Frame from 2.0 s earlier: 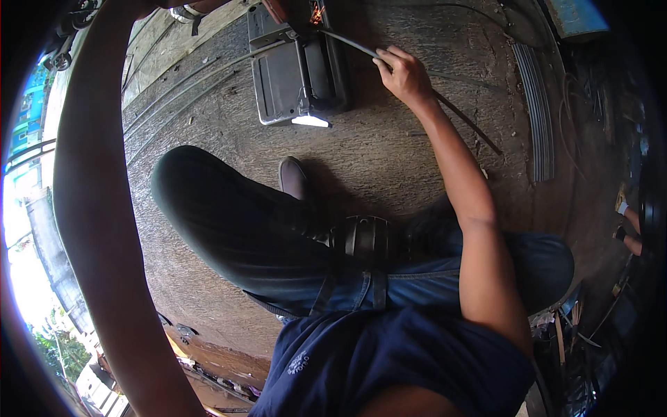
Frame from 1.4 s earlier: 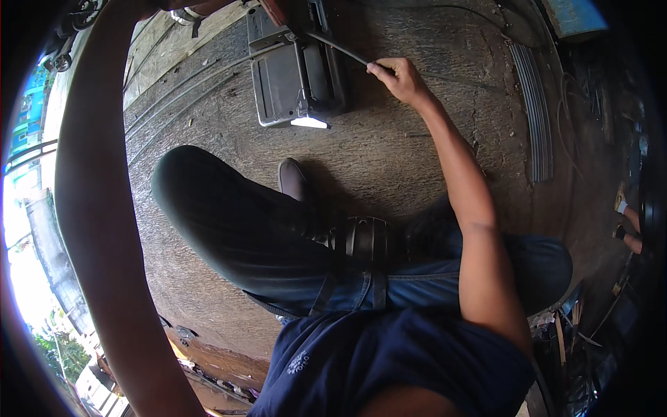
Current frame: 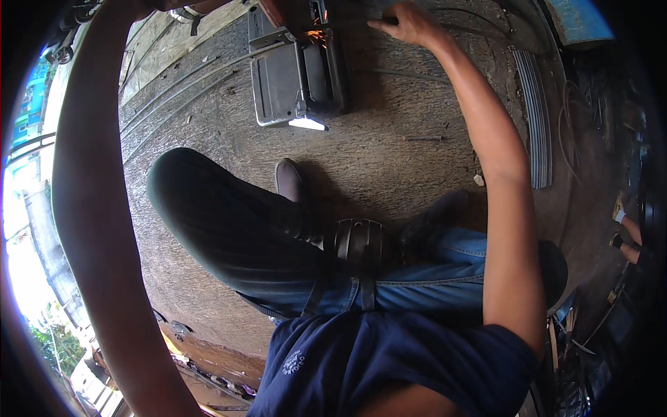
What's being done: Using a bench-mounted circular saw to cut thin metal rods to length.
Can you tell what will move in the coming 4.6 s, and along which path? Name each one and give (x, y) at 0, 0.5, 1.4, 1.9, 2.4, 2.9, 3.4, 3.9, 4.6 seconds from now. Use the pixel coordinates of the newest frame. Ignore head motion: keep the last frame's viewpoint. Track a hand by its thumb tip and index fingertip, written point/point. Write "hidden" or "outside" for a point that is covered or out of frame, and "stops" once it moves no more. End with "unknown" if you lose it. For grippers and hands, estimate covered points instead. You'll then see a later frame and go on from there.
short steel rod: (417, 23) (420, 21) (425, 74) (487, 55) (461, 104) (461, 109) (448, 110) (420, 104) (405, 91)
red chop saw head: (268, 4) outside (271, 2) (281, 1) outside outside outside outside outside
right hand: (373, 26)/(397, 18) (376, 24)/(398, 19) (400, 56)/(416, 82) (490, 27)/(480, 50) (504, 134)/(496, 127) (473, 113)/(488, 112) (443, 107)/(444, 103) (414, 97)/(415, 93) (393, 77)/(399, 97)

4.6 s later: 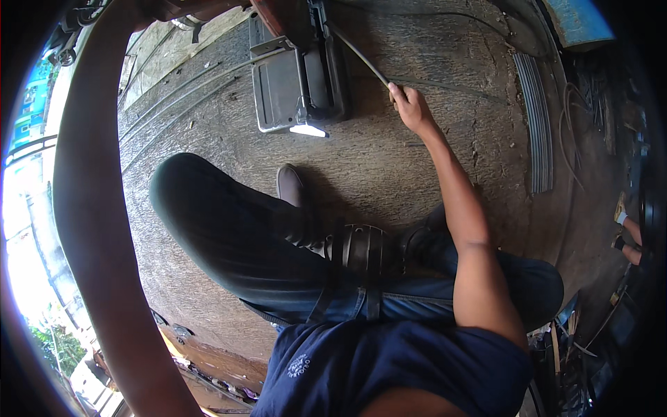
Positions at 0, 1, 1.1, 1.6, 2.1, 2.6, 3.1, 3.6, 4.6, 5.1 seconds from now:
short steel rod: (402, 98) (395, 111) (394, 110) (398, 110) (399, 107) (391, 110) (398, 105) stops
right hand: (391, 85)/(397, 103) (374, 92)/(383, 106) (374, 92)/(386, 104) (377, 93)/(389, 103) (377, 92)/(392, 103) (382, 91)/(383, 109) (386, 88)/(381, 104) (374, 87)/(378, 101) (374, 92)/(383, 90) (377, 90)/(382, 83)

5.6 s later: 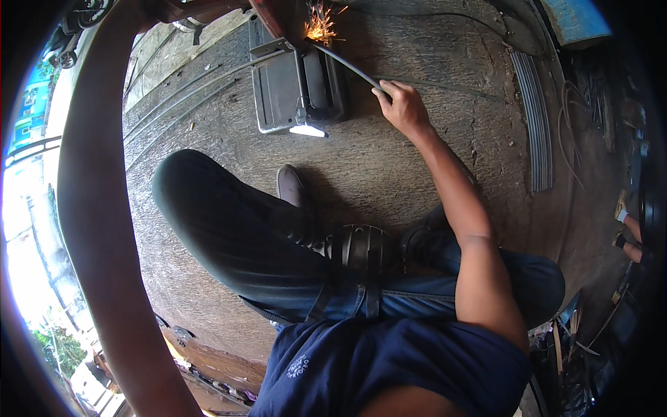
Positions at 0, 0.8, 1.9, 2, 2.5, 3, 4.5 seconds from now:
short steel rod: (402, 106) (394, 104) (398, 102) (398, 102) (404, 97) (410, 95) (423, 42)
right hand: (378, 89)/(381, 83) (382, 90)/(379, 93) (371, 84)/(376, 90) (372, 84)/(377, 83) (374, 82)/(379, 74) (380, 80)/(380, 70) (391, 43)/(403, 40)

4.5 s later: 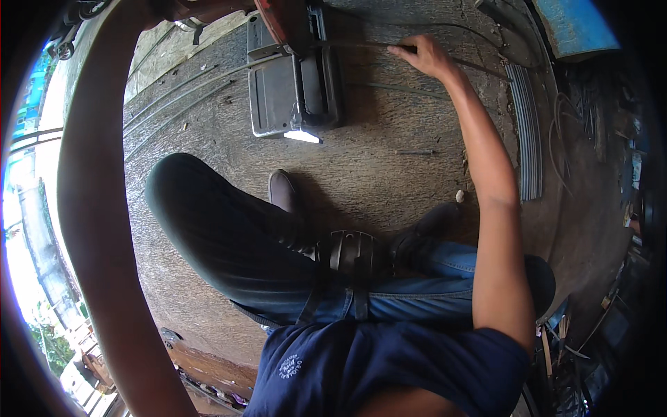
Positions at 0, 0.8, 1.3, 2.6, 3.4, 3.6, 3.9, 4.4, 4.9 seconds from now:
short steel rod: (419, 51) (412, 41) (417, 44) (416, 93) (396, 95) (384, 101) (381, 107) (384, 108) (389, 109)
right hand: (387, 52)/(399, 49) (375, 43)/(391, 38) (375, 43)/(394, 43) (409, 80)/(411, 97) (375, 78)/(378, 96) (359, 83)/(372, 96) (349, 85)/(369, 99) (350, 86)/(368, 96) (356, 84)/(366, 93)

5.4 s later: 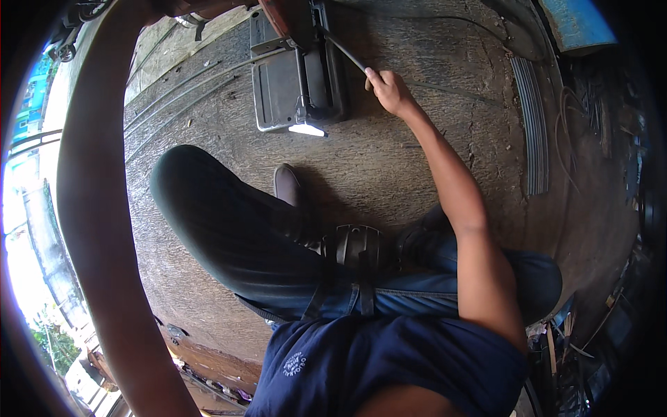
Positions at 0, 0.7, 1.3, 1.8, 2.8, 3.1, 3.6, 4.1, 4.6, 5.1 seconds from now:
short steel rod: (392, 96) (383, 96) (386, 98) (392, 98) (390, 98) (386, 95) (382, 97) (404, 94) (388, 94) (378, 97)
right hand: (365, 69)/(371, 89) (358, 71)/(365, 92) (356, 74)/(369, 89) (360, 75)/(370, 82) (360, 76)/(371, 83) (357, 73)/(364, 89) (356, 73)/(362, 98) (361, 71)/(371, 69) (358, 72)/(369, 86) (358, 71)/(362, 100)

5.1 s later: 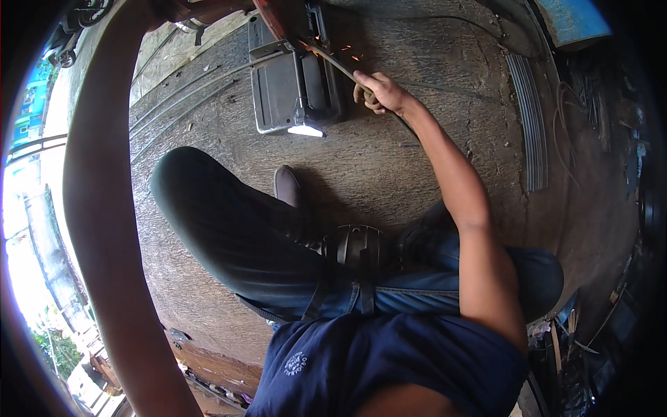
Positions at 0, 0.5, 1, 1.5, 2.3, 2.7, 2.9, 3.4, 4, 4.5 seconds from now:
short steel rod: (376, 97) (383, 115) (464, 120) (610, 89) (536, 65) (557, 106) (550, 107) (562, 115) (552, 102) (534, 85)
red chop saw head: (268, 9) (270, 7) outside outside stops
left hand: outside outside outside (147, 26)/(152, 11) (579, 175)/(570, 110) (580, 159)/(575, 109) (564, 145)/(561, 104) (569, 137)/(578, 138) (541, 88)/(554, 93) (486, 51)/(492, 53)
right hand: (356, 72)/(360, 100) (379, 99)/(383, 135) (470, 105)/(454, 146) unknown

